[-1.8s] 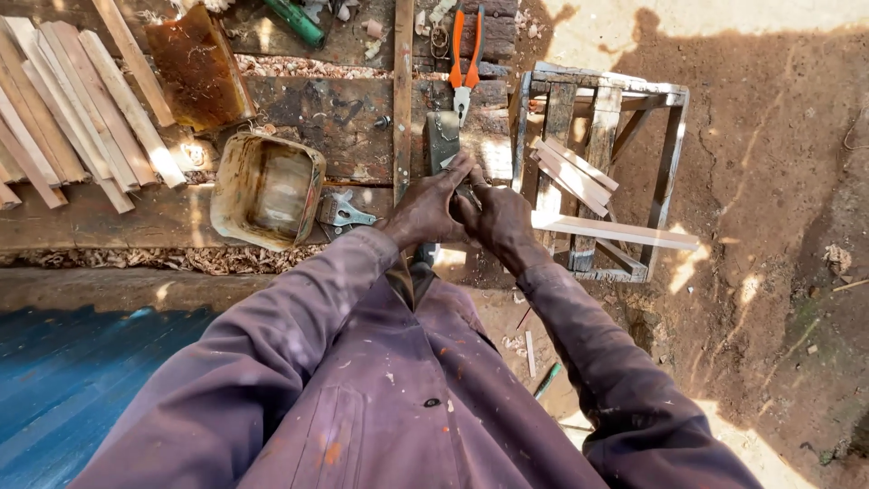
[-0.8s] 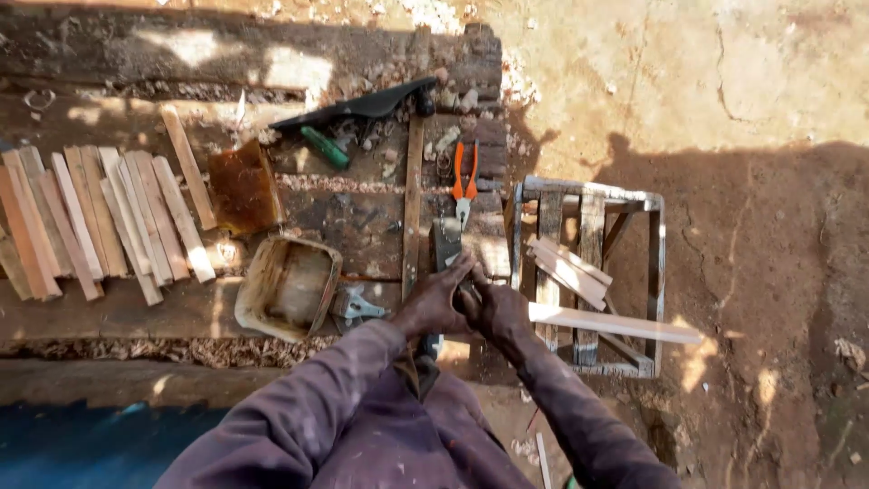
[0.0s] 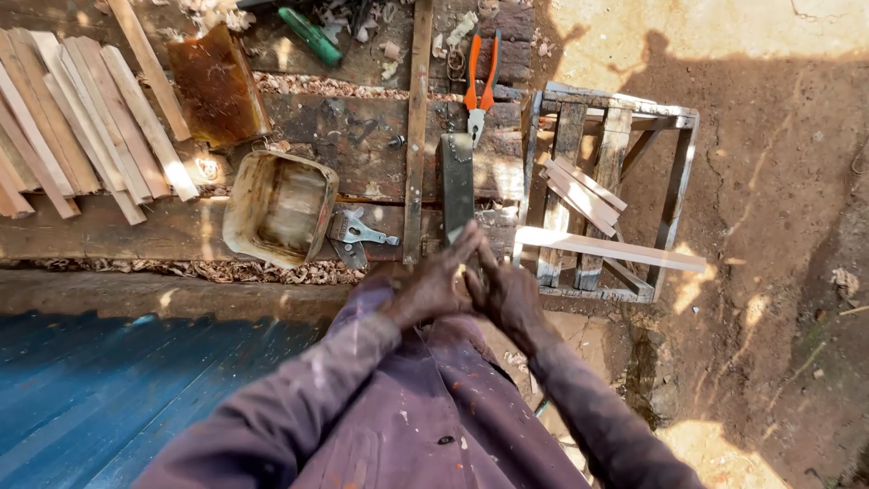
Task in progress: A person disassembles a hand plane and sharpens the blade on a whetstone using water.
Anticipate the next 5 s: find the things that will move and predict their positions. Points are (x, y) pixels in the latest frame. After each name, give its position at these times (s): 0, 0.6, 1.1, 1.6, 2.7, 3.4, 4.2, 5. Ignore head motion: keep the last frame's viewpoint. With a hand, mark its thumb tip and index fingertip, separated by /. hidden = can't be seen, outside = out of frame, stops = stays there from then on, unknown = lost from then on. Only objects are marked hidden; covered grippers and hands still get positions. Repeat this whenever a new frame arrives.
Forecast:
slotted steel plane blade: (471, 255) (478, 204) (483, 201) (482, 203) (485, 187) (480, 253) (484, 183) (480, 260)
left hand: (467, 302)/(483, 231) (474, 266)/(477, 198) (474, 260)/(474, 193) (468, 262)/(475, 197) (468, 229)/(474, 171) (466, 308)/(471, 246) (468, 234)/(477, 169) (463, 319)/(473, 252)
right hand: (463, 277)/(476, 243) (476, 223)/(486, 196) (480, 217)/(494, 190) (475, 218)/(487, 199) (478, 204)/(490, 176) (475, 284)/(484, 247) (480, 200)/(492, 174) (476, 284)/(483, 251)

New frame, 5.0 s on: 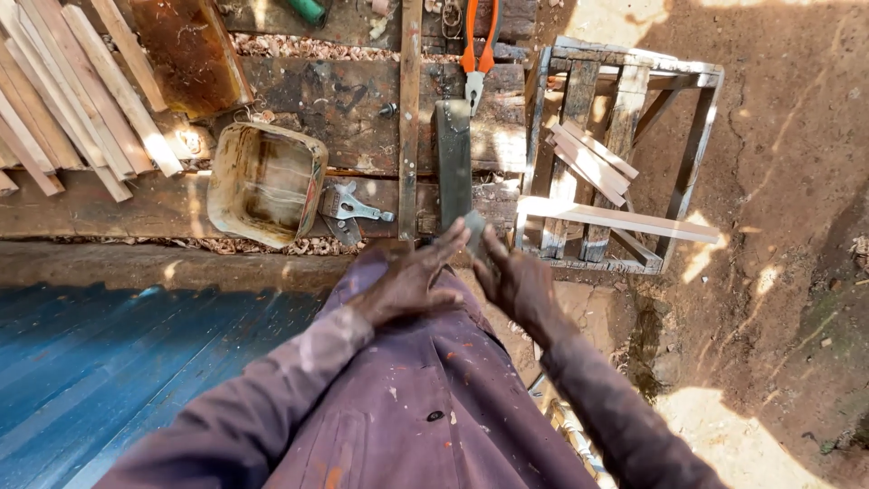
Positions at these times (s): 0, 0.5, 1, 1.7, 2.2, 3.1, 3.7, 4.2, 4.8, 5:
slotted steel plane blade: (478, 242) (478, 239) (479, 239) (483, 166) (482, 178) (479, 229) (480, 198) (479, 207) (483, 171) (472, 199)
left hand: (459, 304)/(470, 234) (462, 304)/(469, 233) (463, 304)/(471, 235) (471, 227)/(480, 157) (473, 242)/(484, 161) (465, 290)/(475, 223) (468, 262)/(479, 195) (469, 274)/(477, 198) (470, 235)/(477, 160) (463, 265)/(477, 190)
right hand: (474, 266)/(483, 231) (476, 265)/(485, 228) (478, 263)/(487, 229) (477, 198)/(484, 163) (467, 198)/(484, 197) (475, 257)/(486, 225) (478, 224)/(489, 189) (472, 234)/(485, 194) (471, 195)/(482, 174) (473, 227)/(483, 193)

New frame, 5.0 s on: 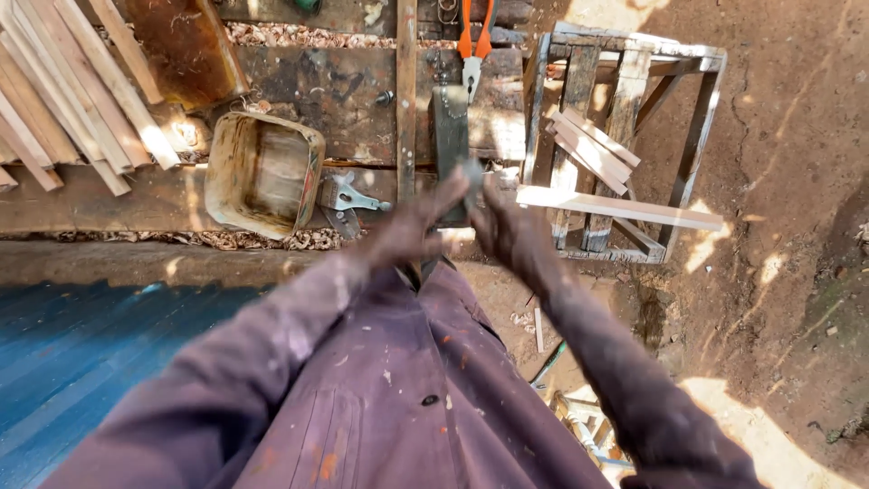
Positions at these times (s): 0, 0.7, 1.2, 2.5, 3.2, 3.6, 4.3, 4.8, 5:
slotted steel plane blade: (474, 189) (481, 212) (483, 219) (481, 158) (482, 218) (475, 195) (478, 204) (518, 229) (476, 258)
left hand: (465, 255)/(479, 180) (450, 266)/(475, 195) (460, 278)/(476, 206) (471, 226)/(482, 145) (468, 275)/(479, 203) (458, 260)/(473, 184) (468, 266)/(479, 194) (457, 181)/(447, 137) (474, 213)/(482, 197)
right hand: (475, 217)/(485, 183) (478, 235)/(487, 206) (474, 240)/(489, 207) (472, 184)/(487, 158) (476, 244)/(486, 210) (471, 221)/(479, 181) (472, 229)/(482, 189) (540, 234)/(510, 212) (504, 254)/(444, 260)

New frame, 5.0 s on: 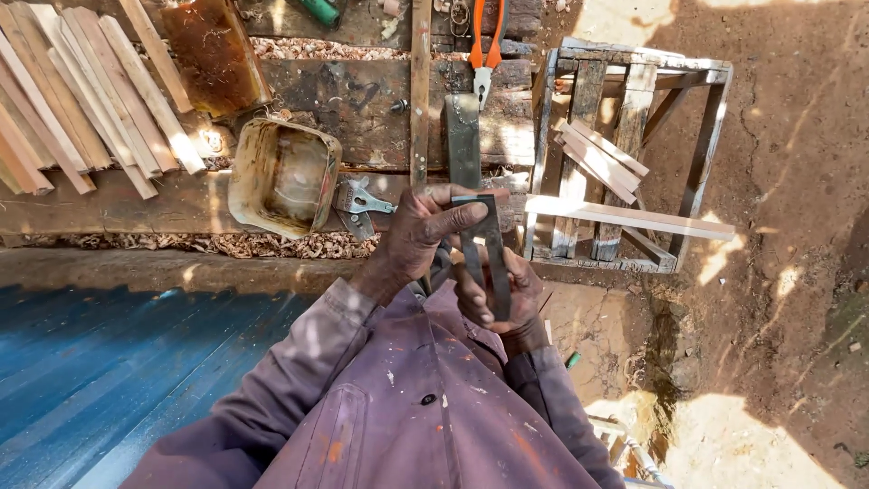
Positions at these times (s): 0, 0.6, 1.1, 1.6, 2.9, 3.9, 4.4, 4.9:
slotted steel plane blade: (485, 253) (467, 253) (471, 257) (490, 211) (459, 239) stops
left hand: (483, 208)/(491, 194) (476, 225)/(479, 216) (482, 231)/(487, 223) (431, 193)/(425, 171) (469, 295)/(459, 211) (452, 281)/(468, 196) (472, 282)/(472, 197) (467, 279)/(466, 214)
right hand: (512, 250)/(454, 255) (485, 263)/(466, 253) (493, 266)/(480, 269) (475, 228)/(489, 189) (456, 224)/(462, 199) (456, 222)/(472, 196) (457, 224)/(468, 197) (454, 229)/(464, 205)

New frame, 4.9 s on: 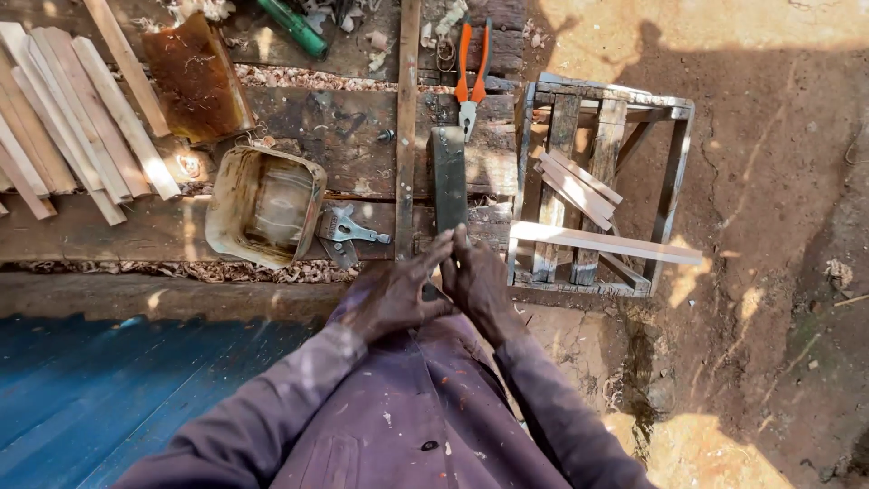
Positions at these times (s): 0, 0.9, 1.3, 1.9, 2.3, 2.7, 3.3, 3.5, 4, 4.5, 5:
slotted steel plane blade: (447, 266) (445, 237) (446, 208) (447, 242) (445, 206) (446, 214) (439, 198) (444, 275) (443, 273) (445, 272) (449, 265)
left hand: (460, 313)/(458, 247) (461, 280)/(456, 195) (467, 249)/(463, 165) (465, 289)/(468, 199) (458, 249)/(460, 168) (469, 262)/(464, 178) (464, 241)/(458, 161) (461, 315)/(454, 227) (464, 312)/(455, 229) stops
right hand: (444, 261)/(454, 236) (439, 226)/(448, 216) (444, 186)/(452, 193) (445, 231)/(454, 241) (443, 188)/(453, 198) (436, 206)/(451, 208) (432, 185)/(444, 188) (438, 260)/(447, 266) (439, 266)/(448, 252) stops

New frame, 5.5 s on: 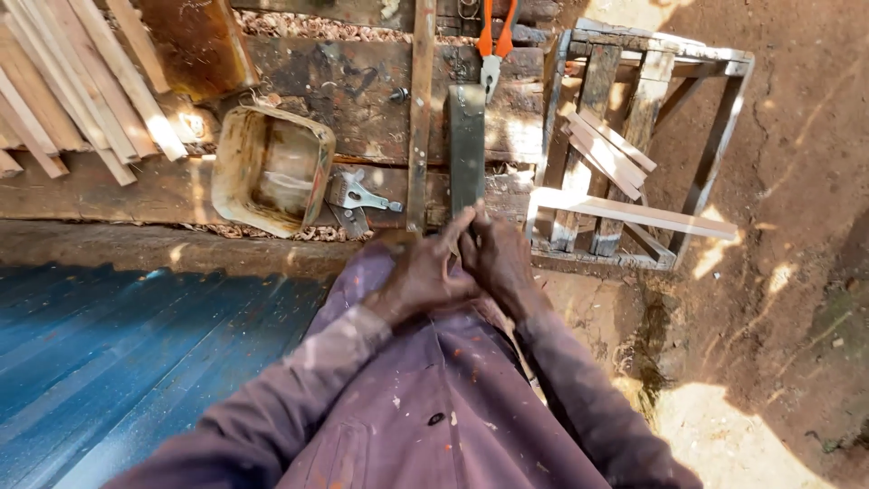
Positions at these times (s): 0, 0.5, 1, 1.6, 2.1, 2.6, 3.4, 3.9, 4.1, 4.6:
slotted steel plane blade: (466, 244) (462, 238) (467, 233) (461, 196) (463, 191) (461, 191) (462, 240) (470, 248) (476, 195) (470, 175)
left hand: (476, 287)/(478, 207) (478, 287)/(477, 203) (472, 270)/(475, 193) (475, 243)/(480, 160) (480, 241)/(478, 156) (483, 237)/(482, 149) (476, 284)/(473, 197) (489, 291)/(485, 205) (482, 252)/(484, 162) (486, 220)/(484, 132)
right hand: (459, 233)/(467, 241) (451, 231)/(462, 241) (460, 228)/(468, 232) (454, 187)/(468, 196) (451, 191)/(467, 199) (454, 186)/(466, 192) (455, 229)/(463, 228) (464, 233)/(478, 238) (464, 187)/(476, 197) (464, 162)/(475, 174)

